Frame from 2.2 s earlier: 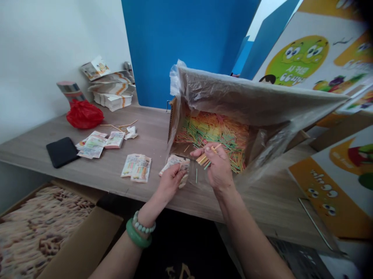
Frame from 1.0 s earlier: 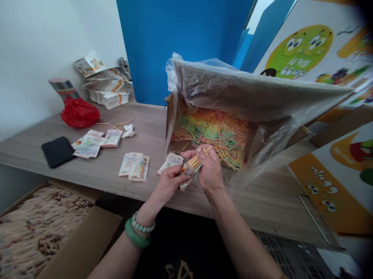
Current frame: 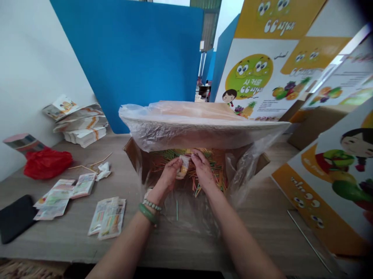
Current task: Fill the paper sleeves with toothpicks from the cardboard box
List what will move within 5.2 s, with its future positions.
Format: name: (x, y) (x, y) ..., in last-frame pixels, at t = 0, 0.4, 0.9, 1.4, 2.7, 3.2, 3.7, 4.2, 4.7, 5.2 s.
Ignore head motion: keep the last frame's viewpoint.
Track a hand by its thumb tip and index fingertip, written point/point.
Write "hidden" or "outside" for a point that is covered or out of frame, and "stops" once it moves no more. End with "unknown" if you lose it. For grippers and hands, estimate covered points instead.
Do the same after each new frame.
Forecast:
small printed sleeve: (183, 167) (183, 188) (172, 202) (109, 216) (101, 219) stops
small printed sleeve: (147, 205) (147, 205) (147, 205) (147, 205) (138, 209) (156, 195) (175, 180) (158, 190) (164, 192) (161, 193)
bunch of colored toothpicks: (184, 169) (184, 191) hidden hidden hidden hidden hidden hidden hidden hidden
bunch of colored toothpicks: hidden hidden hidden hidden hidden (176, 173) (176, 175) (177, 177) (171, 173) (167, 181)
left hand: (186, 160)/(185, 161) (185, 176)/(185, 178) (172, 195)/(173, 200) (112, 206)/(106, 200) (142, 202)/(144, 199) (160, 193)/(162, 193) (171, 181)/(176, 178) (165, 186)/(161, 191) (167, 191)/(166, 194) (169, 191)/(166, 196)
right hand: (190, 156)/(187, 155) (184, 180)/(188, 182) (170, 209)/(169, 207) (171, 214)/(167, 220) (216, 181)/(215, 180) (173, 175)/(173, 176) (172, 177)/(170, 176) (175, 176)/(175, 177) (170, 166)/(172, 168) (168, 173)/(170, 175)

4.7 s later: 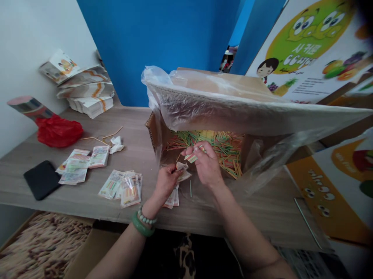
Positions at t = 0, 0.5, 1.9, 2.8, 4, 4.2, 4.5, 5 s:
small printed sleeve: (183, 172) (184, 173) (133, 189) (136, 191) stops
small printed sleeve: (171, 198) (171, 198) (171, 198) (171, 198) (195, 162) (197, 163) (183, 159) (185, 172)
bunch of colored toothpicks: (194, 155) (188, 162) hidden hidden hidden hidden hidden hidden
left hand: (184, 170)/(183, 173) (188, 171)/(184, 175) (143, 181)/(142, 175) (161, 183)/(159, 188) (191, 161)/(198, 163) (193, 162)/(199, 165) (184, 157)/(184, 153) (188, 167)/(188, 166)
right hand: (195, 148)/(195, 150) (189, 154)/(190, 156) (195, 185)/(190, 181) (222, 161)/(216, 158) (192, 161)/(190, 158) (190, 162)/(190, 161) (190, 159)/(189, 155) (190, 161)/(187, 159)

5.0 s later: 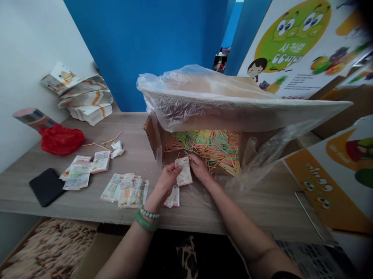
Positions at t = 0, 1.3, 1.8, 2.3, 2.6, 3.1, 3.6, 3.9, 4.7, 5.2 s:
small printed sleeve: (183, 171) (180, 177) (180, 168) (166, 182) (137, 186) (129, 191) stops
small printed sleeve: (173, 197) (173, 197) (173, 197) (173, 197) (173, 197) (167, 190) (167, 182) (168, 180) (174, 179) (197, 165)
bunch of colored toothpicks: (191, 157) (182, 164) (181, 167) hidden hidden hidden hidden hidden hidden hidden
left hand: (186, 167)/(186, 166) (184, 170)/(184, 174) (181, 161)/(183, 161) (165, 183)/(168, 183) (145, 184)/(145, 185) (157, 185)/(156, 179) (171, 178)/(171, 178) (171, 177)/(174, 176) (176, 175)/(176, 178) (192, 159)/(192, 162)
right hand: (188, 161)/(185, 159) (179, 161)/(179, 163) (183, 160)/(179, 150) (174, 187)/(174, 190) (169, 192)/(174, 185) (180, 185)/(175, 183) (181, 160)/(178, 160) (179, 148)/(174, 148) (187, 152)/(186, 152) unknown

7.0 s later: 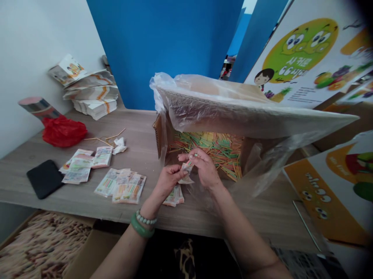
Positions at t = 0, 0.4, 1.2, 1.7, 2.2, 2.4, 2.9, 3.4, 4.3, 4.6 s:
small printed sleeve: (185, 174) (187, 169) (192, 161) (191, 164) (183, 159) (183, 162) (140, 189) stops
small printed sleeve: (173, 196) (173, 196) (173, 196) (173, 196) (173, 196) (173, 196) (173, 196) (173, 196) (199, 199) (201, 206)
bunch of colored toothpicks: (191, 162) (197, 157) (192, 151) (190, 153) (183, 153) hidden hidden hidden hidden hidden
left hand: (190, 171)/(186, 176) (193, 165)/(191, 168) (199, 157)/(196, 158) (197, 158)/(194, 157) (189, 159)/(188, 156) (188, 168)/(187, 159) (146, 178)/(148, 186) (150, 183)/(153, 180) (196, 201)/(196, 205) (197, 201)/(201, 206)
right hand: (190, 155)/(190, 158) (201, 149)/(201, 152) (195, 152)/(194, 151) (198, 147)/(196, 148) (191, 159)/(189, 160) (189, 162)/(189, 164) (177, 186)/(178, 186) (182, 187)/(180, 179) (230, 201)/(216, 188) (237, 183)/(233, 182)

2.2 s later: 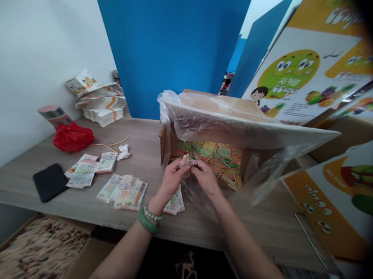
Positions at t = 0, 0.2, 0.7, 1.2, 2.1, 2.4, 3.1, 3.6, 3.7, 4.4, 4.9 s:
small printed sleeve: (185, 167) (185, 169) (142, 194) stops
small printed sleeve: (173, 201) (173, 201) (173, 201) (173, 201) (200, 207) (202, 215) (201, 215) (202, 215) (202, 215) (197, 180) (191, 166)
left hand: (191, 167)/(190, 164) (190, 175)/(189, 166) (148, 184)/(150, 192) (152, 190)/(155, 187) (197, 209)/(196, 213) (198, 210)/(202, 216) (199, 208)/(202, 214) (198, 208)/(201, 213) (198, 208)/(201, 213) (195, 181)/(198, 180) (195, 169)/(193, 163)
right hand: (192, 167)/(191, 168) (191, 169)/(191, 171) (178, 194)/(179, 194) (183, 195)/(181, 187) (231, 211)/(217, 197) (237, 193)/(233, 191) (231, 183)/(231, 177) (231, 179)/(227, 176) (231, 179)/(228, 176) unknown

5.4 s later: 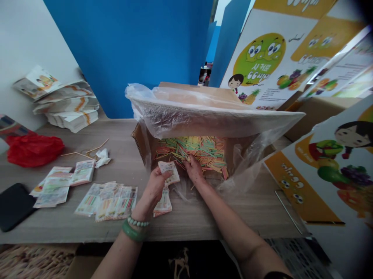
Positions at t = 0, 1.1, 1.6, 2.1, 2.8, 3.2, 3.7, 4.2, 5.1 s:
small printed sleeve: (169, 172) (175, 175) (176, 175) (177, 174) (176, 174) (176, 176) (175, 159) (137, 194) (123, 204)
bunch of colored toothpicks: (188, 159) (192, 158) (193, 156) (184, 160) (182, 161) (179, 163) hidden hidden hidden
right hand: (184, 161)/(184, 159) (188, 158)/(185, 160) (190, 148)/(190, 150) (183, 153)/(185, 154) (181, 154)/(185, 156) (172, 161)/(175, 164) (182, 156)/(182, 156) (171, 188)/(170, 191) (171, 187)/(169, 189)

